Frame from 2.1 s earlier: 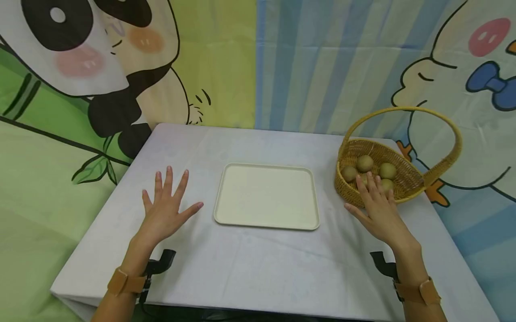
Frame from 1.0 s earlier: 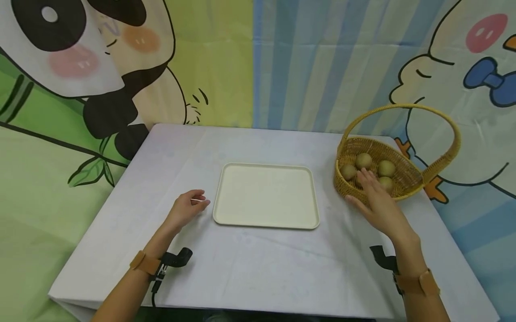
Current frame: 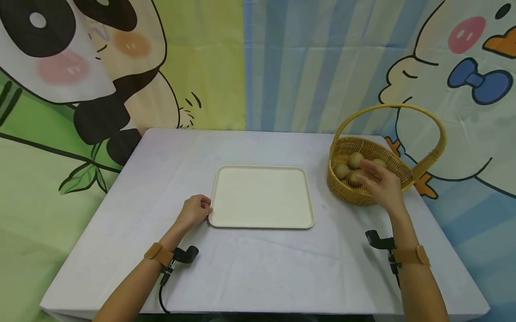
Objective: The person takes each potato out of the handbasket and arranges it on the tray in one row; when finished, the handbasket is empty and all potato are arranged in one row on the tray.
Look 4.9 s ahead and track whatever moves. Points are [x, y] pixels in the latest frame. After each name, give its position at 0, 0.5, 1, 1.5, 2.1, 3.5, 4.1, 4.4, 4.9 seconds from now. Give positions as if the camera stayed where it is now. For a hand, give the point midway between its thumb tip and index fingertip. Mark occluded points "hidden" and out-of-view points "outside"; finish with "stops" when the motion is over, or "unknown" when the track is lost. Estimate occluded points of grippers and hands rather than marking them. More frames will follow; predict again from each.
yellow-brown potato: [355, 178] [355, 178] [355, 178] [354, 178] [348, 153] [226, 172] stops
right hand: [359, 170] [358, 168] [357, 171] [353, 174] [344, 151] [221, 172] [220, 175] [220, 174] [230, 163]

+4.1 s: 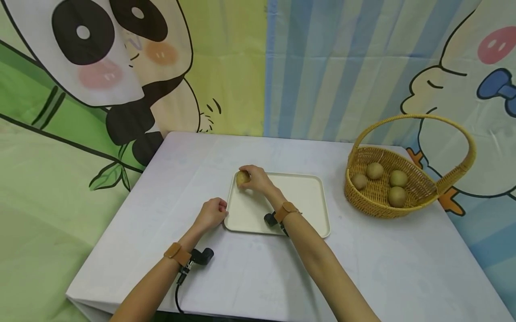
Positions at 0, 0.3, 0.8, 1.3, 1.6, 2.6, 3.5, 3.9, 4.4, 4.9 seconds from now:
small brown potato: [359, 181] [359, 181] [359, 181] [359, 181] [359, 181] [359, 179] [361, 173] [358, 160] [302, 162] [263, 176]
right hand: [237, 178] [237, 178] [247, 167] [289, 161] [320, 164] [365, 172] [362, 171] [355, 158] [298, 161] [259, 175]

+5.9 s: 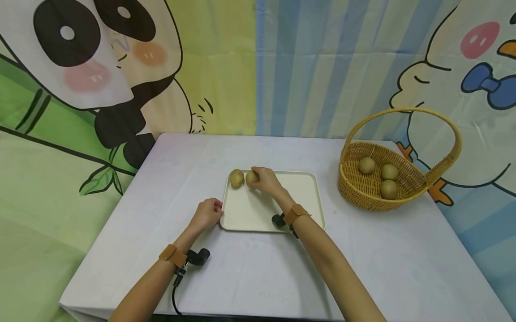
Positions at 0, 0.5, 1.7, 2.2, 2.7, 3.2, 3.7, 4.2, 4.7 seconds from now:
right hand: [248, 177] [248, 177] [250, 176] [268, 161] [321, 158] [370, 156] [384, 164] [387, 175] [386, 183]

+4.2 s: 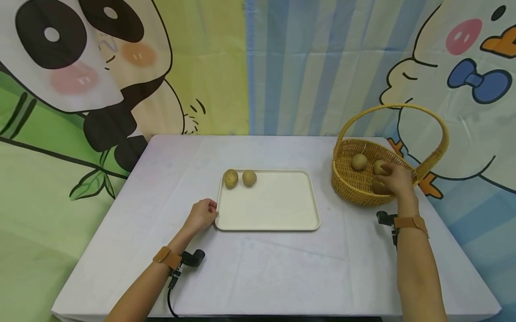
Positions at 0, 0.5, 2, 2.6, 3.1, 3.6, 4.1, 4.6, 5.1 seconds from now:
oval yellow potato: [380, 185] [380, 185] [350, 159] [293, 164] [276, 170] [267, 177] stops
right hand: [378, 171] [378, 179] [347, 157] [290, 165] [272, 170] [264, 176] stops

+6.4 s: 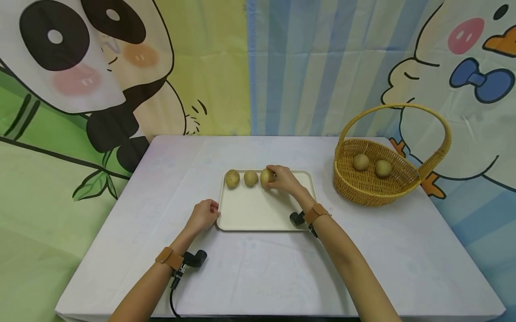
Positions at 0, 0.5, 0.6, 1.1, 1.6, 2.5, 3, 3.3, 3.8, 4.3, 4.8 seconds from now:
right hand: [264, 177] [264, 176] [264, 176] [264, 176] [264, 175] [310, 151] [355, 151] [364, 151] [370, 147] [371, 140] [367, 139]

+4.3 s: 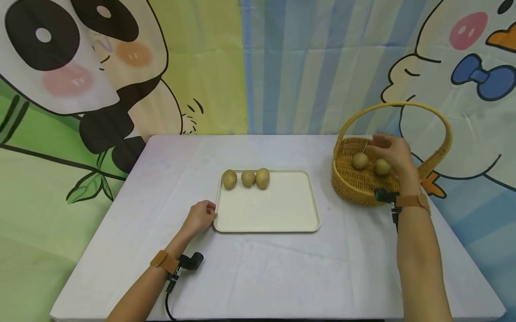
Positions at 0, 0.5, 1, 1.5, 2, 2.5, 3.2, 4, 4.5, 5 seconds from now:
round yellow-brown potato: [360, 161] [360, 161] [360, 161] [359, 160] [359, 161] [363, 148] [359, 140] [290, 167] [282, 177] [281, 178]
right hand: [370, 140] [366, 138] [363, 149] [357, 155] [356, 157] [361, 144] [356, 139] [287, 166] [280, 176] [277, 178]

